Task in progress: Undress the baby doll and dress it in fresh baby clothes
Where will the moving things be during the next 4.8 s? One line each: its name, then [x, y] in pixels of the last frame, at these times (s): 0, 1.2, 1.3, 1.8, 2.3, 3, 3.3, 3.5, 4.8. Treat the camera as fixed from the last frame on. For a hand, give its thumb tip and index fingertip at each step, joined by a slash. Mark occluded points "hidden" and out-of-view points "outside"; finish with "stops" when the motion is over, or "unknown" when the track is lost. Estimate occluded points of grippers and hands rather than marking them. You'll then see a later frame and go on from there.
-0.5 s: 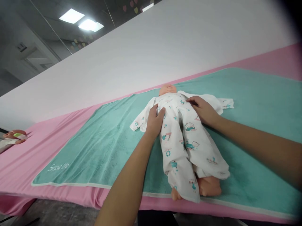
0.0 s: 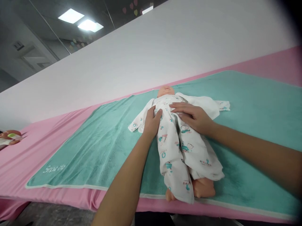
white printed baby shirt: [171, 99] [168, 100] [169, 102] [170, 100] [170, 100] [164, 103] stops
left hand: [160, 109]/[158, 106] [147, 109]/[147, 109] [153, 108]/[152, 108] [144, 102]/[149, 102] [162, 131]/[161, 142] [160, 95]/[160, 98] [160, 96]/[161, 98] [160, 91]/[161, 95] [165, 92]/[165, 93]

